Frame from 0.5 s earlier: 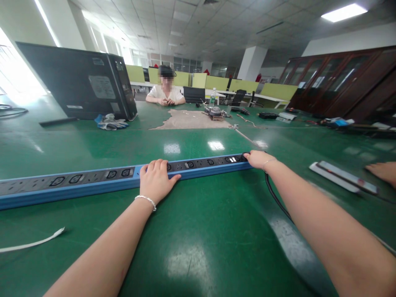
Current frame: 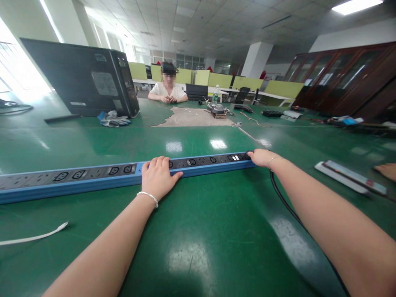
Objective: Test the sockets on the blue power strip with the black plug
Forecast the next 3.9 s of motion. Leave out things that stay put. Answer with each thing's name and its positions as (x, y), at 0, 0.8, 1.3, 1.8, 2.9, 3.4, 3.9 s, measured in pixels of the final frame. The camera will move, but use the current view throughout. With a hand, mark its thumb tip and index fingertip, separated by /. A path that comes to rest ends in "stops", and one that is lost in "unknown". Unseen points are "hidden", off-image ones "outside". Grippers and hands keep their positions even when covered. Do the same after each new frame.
black plug with cable: (248, 155) (248, 156) (258, 148) (225, 156) (222, 158) stops

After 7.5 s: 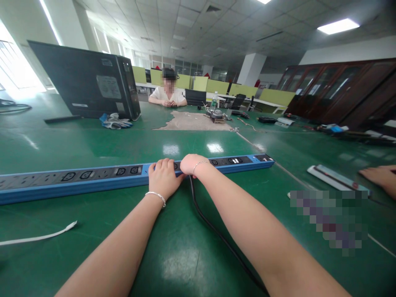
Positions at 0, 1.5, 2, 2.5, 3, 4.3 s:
black plug with cable: (183, 167) (189, 167) (189, 165) (188, 165) (186, 165) (145, 164)
left hand: (183, 173)/(175, 162) (186, 168)/(193, 161) (188, 168)/(192, 161) (188, 167)/(191, 160) (186, 164)/(190, 159) (147, 166)/(148, 159)
right hand: (183, 169)/(183, 170) (204, 173)/(200, 160) (201, 174)/(199, 159) stops

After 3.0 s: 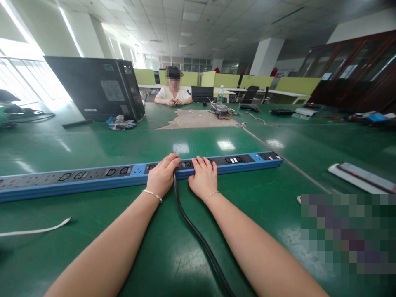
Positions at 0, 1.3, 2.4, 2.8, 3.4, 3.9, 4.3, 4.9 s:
black plug with cable: (176, 165) (135, 165) (135, 172) (135, 173) (134, 174) (87, 164) (88, 167) (91, 172)
left hand: (175, 165)/(181, 159) (136, 166)/(138, 159) (139, 175)/(141, 168) (139, 174)/(141, 166) (138, 176)/(141, 169) (88, 167)/(84, 160) (88, 169)/(87, 163) (90, 176)/(92, 169)

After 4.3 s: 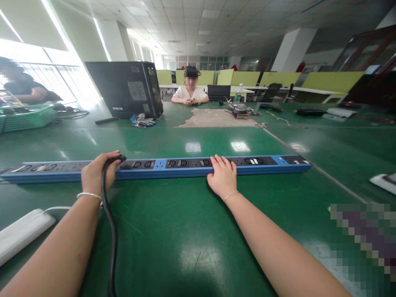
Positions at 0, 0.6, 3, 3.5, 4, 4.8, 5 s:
black plug with cable: (120, 158) (122, 163) hidden (124, 164) (123, 164) (154, 157) (156, 160)

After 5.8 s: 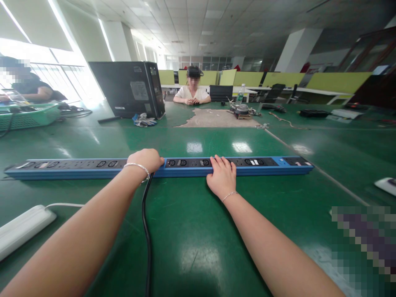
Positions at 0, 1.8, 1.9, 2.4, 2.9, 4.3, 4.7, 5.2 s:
black plug with cable: (160, 163) (159, 165) (159, 164) (161, 165) (160, 165) (194, 159) (195, 161) (196, 163)
left hand: (163, 159)/(154, 166) (161, 163)/(158, 168) (162, 163)/(156, 168) (159, 165)/(159, 169) (161, 162)/(159, 166) (196, 155)/(187, 162) (196, 155)/(190, 163) (199, 158)/(191, 163)

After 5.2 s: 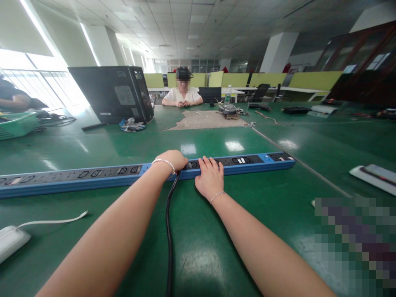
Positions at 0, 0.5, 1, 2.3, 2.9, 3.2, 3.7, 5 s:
black plug with cable: (184, 166) (185, 167) (186, 167) (181, 167) (182, 165) (181, 164) (214, 149) (229, 158)
left hand: (186, 160)/(179, 166) (188, 163)/(181, 172) (187, 162)/(181, 169) (175, 174)/(173, 162) stops

